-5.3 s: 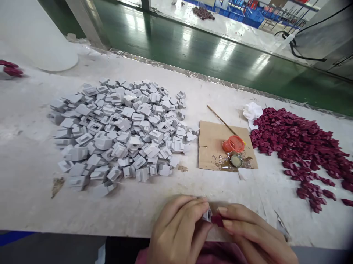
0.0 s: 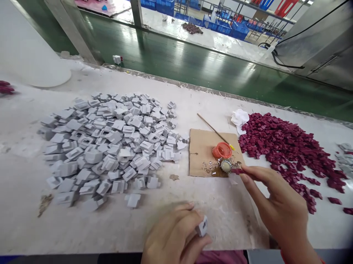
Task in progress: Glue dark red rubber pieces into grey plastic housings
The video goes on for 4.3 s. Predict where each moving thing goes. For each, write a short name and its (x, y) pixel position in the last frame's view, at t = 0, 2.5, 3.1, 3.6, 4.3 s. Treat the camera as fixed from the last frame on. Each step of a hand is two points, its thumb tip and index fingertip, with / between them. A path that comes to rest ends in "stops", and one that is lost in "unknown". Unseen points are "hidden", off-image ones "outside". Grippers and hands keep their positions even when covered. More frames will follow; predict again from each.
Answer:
dark red rubber piece: (238, 171) (207, 53) stops
grey plastic housing: hidden (171, 170) (190, 197) (207, 221) (203, 216)
dark red rubber piece: hidden hidden (234, 168) (230, 167) (214, 219)

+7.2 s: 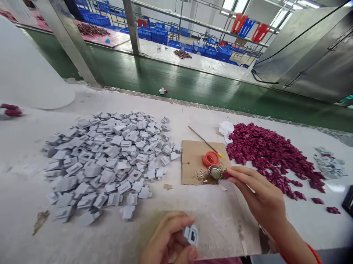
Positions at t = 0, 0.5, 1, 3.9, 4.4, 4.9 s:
grey plastic housing: hidden hidden (195, 230) (166, 89) stops
dark red rubber piece: (226, 175) (219, 173) (222, 179) (170, 90) stops
dark red rubber piece: hidden hidden hidden (239, 183) (219, 174) (217, 173)
right hand: (233, 179)/(226, 172) (227, 177)/(217, 171) (230, 185)/(224, 178) (244, 189)/(240, 180) (229, 179)/(216, 173) (228, 178)/(214, 172)

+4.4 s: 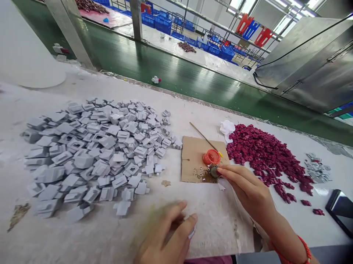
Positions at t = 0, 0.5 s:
left hand: (178, 227)/(194, 219) (185, 231)/(193, 213)

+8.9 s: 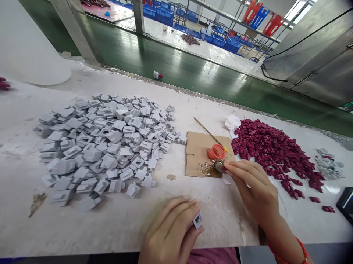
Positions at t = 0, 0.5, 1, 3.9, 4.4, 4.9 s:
grey plastic housing: (197, 220) (194, 217) (195, 216) (182, 77) stops
dark red rubber piece: (224, 168) (201, 218) (200, 219) hidden (174, 76) (174, 76)
dark red rubber piece: hidden hidden hidden (248, 174) (228, 169) (225, 168)
left hand: (194, 224)/(200, 209) (190, 220)/(197, 206) (193, 215)/(194, 217) unknown
right hand: (233, 173)/(225, 167) (215, 226)/(206, 223) (209, 225)/(207, 220) (252, 177)/(247, 170) (235, 173)/(230, 166) (233, 172)/(224, 168)

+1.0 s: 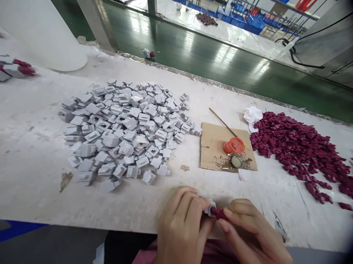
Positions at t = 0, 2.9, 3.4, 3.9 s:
grey plastic housing: (210, 208) (203, 58) stops
dark red rubber piece: (219, 213) hidden (193, 58) (193, 58)
dark red rubber piece: hidden (272, 172) (248, 164) (243, 163)
right hand: (225, 218)/(224, 214) (278, 175)/(271, 168) (255, 170)/(250, 161) (252, 168)/(243, 163)

